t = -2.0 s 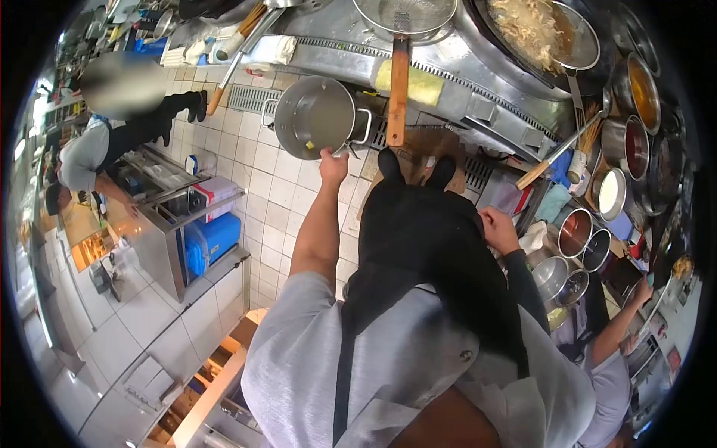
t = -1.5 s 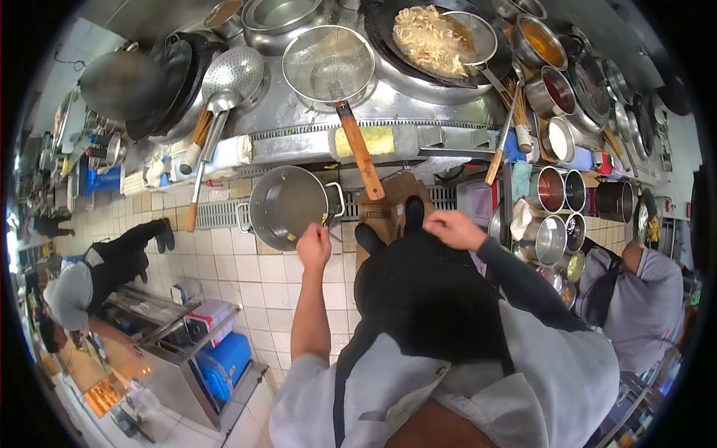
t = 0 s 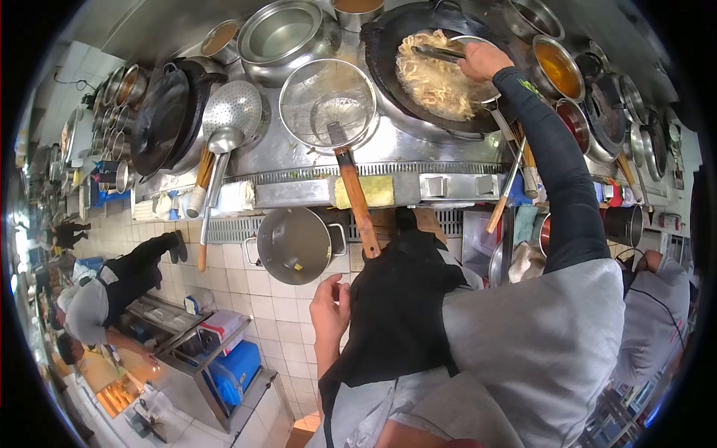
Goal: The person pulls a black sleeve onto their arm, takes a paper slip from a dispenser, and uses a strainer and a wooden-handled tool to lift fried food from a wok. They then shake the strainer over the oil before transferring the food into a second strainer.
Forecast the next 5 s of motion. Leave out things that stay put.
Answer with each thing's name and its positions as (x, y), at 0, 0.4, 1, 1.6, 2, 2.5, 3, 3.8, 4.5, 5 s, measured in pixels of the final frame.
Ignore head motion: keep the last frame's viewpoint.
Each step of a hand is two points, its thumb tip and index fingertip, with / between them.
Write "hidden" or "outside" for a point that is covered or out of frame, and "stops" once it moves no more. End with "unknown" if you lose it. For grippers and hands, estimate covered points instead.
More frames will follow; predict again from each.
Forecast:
large mesh strainer with wooden handle: (329, 113) (329, 113) (329, 113) (329, 113) (329, 113) (329, 113) (329, 113) (330, 116) (320, 111) (336, 87)
mesh skimmer with metal handle: (475, 78) (475, 78) (475, 78) (475, 78) (475, 78) (475, 78) (475, 78) (504, 64) (457, 72) (494, 83)
metal tongs: (440, 53) (442, 49) (424, 108) (430, 170) (377, 237) (340, 250) (335, 259) (335, 259) hidden hidden
left hand: (345, 285)/(339, 277) (337, 284)/(332, 277) (332, 291)/(326, 284) (325, 313)/(321, 306) (327, 323)/(324, 317) (337, 325)/(333, 319) (358, 260)/(362, 253) (421, 144)/(422, 151) (382, 217)/(380, 219) (390, 231)/(385, 223)
right hand: (465, 60)/(473, 56) (466, 57)/(474, 54) (451, 152)/(457, 140) (435, 213)/(445, 196) (391, 294)/(392, 270) (344, 262)/(354, 270) (542, 197)/(544, 196) (558, 150)/(555, 133) (519, 151)/(511, 142) (550, 182)/(541, 166)

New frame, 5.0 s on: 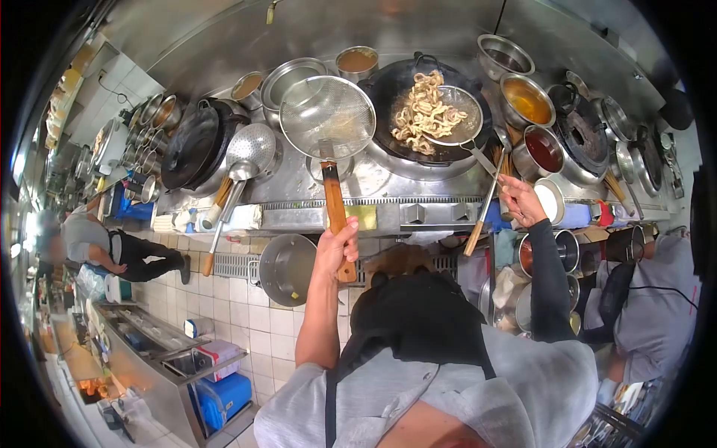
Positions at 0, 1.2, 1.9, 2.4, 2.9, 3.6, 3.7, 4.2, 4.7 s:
large mesh strainer with wooden handle: (328, 127) (384, 117) (341, 113) (353, 119) (399, 109) (397, 116) (387, 109) (365, 94) (364, 98)
mesh skimmer with metal handle: (454, 116) (442, 56) (424, 109) (458, 83) (426, 73) (484, 77) (481, 88) (435, 129) (437, 92)
left hand: (355, 225)/(354, 222) (396, 195)/(399, 194) (367, 209)/(369, 202) (377, 204)/(376, 201) (429, 178)/(426, 178) (410, 183)/(405, 185) (402, 181)/(400, 180) (380, 177)/(383, 174) (381, 186)/(383, 181)
right hand: (506, 188)/(499, 178) (506, 155)/(504, 135) (475, 161)/(470, 156) (514, 156)/(508, 147) (496, 156)/(495, 132) (528, 156)/(528, 137) (527, 159)/(526, 142) (487, 173)/(485, 173) (473, 147)/(470, 142)

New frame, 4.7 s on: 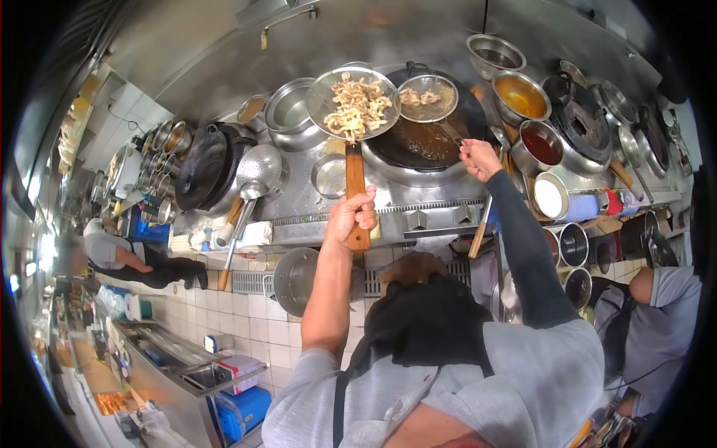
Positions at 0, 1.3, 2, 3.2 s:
large mesh strainer with wooden handle: (354, 113) (332, 141) (317, 183) (285, 179)
mesh skimmer with metal handle: (428, 99) (456, 76) (413, 122) (312, 123)
left hand: (369, 194)/(372, 190) (337, 220)/(346, 214) (345, 242)/(351, 240) (325, 258)/(328, 254)
right hand: (463, 148)/(461, 144) (505, 150)/(506, 134) (471, 179)/(471, 167) (370, 191)/(367, 172)

